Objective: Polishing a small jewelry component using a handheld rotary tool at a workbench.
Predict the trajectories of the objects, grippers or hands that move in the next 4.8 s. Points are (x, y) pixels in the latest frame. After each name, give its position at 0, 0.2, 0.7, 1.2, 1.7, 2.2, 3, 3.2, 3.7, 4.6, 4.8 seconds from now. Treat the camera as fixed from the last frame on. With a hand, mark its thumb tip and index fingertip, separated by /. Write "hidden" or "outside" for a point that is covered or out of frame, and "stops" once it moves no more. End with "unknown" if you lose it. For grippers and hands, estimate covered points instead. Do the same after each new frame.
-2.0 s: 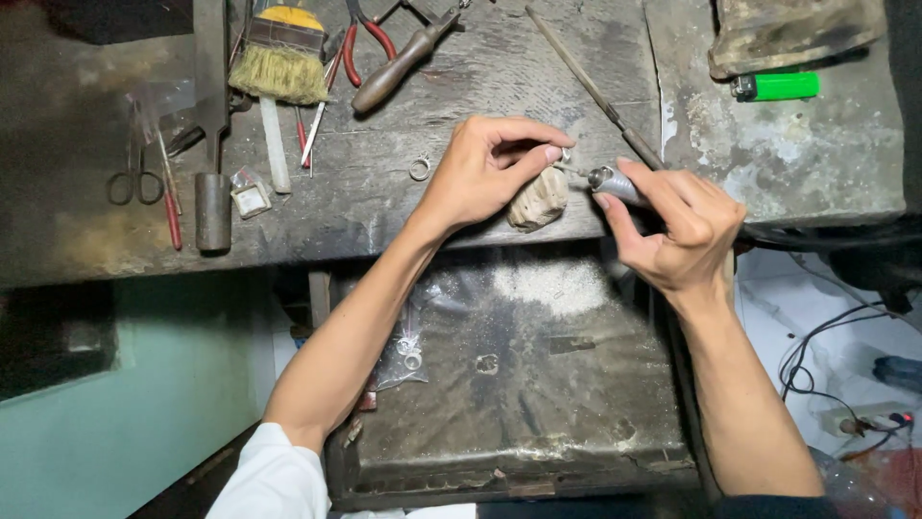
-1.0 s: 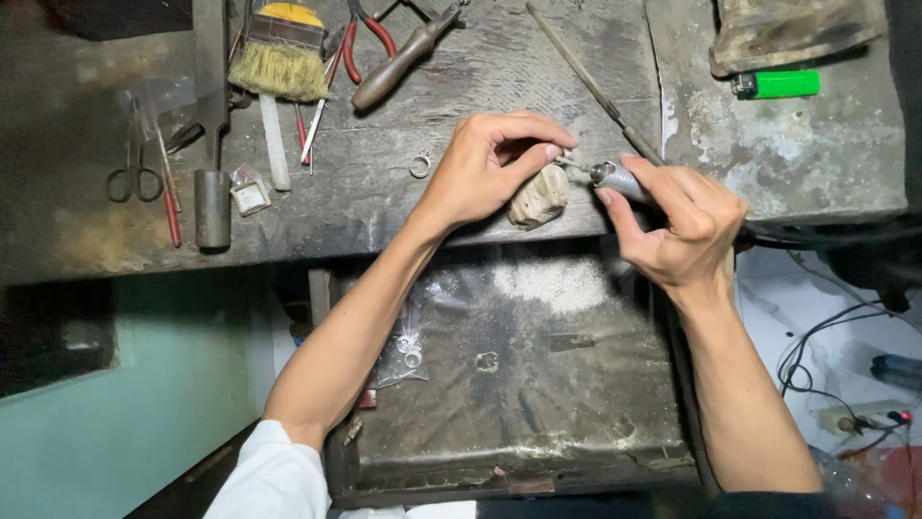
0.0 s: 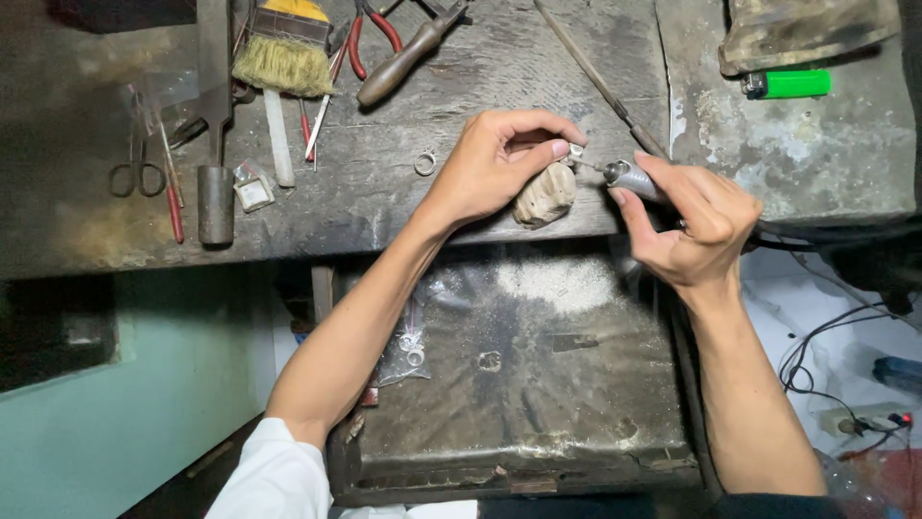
wide silver ring: (575, 153) (575, 152) (573, 151) (572, 149) (568, 151) (562, 146) (550, 138) (553, 138) (560, 146) (569, 154) (568, 156)
left hand: (566, 146)/(582, 143) (566, 145)/(582, 142) (564, 146)/(579, 143) (567, 143)/(584, 128) (565, 148)/(581, 134) (559, 140)/(573, 119) (546, 139)/(551, 118) (551, 139)/(555, 119) (557, 143)/(563, 125) (559, 153)/(575, 137) (559, 151)/(575, 137)
right hand: (619, 180)/(637, 163) (617, 185)/(635, 168) (612, 184)/(630, 165) (609, 187)/(629, 160) (607, 187)/(627, 163) (626, 178)/(651, 150) (623, 171)/(645, 142) (624, 171)/(644, 143) (615, 181)/(628, 155) stops

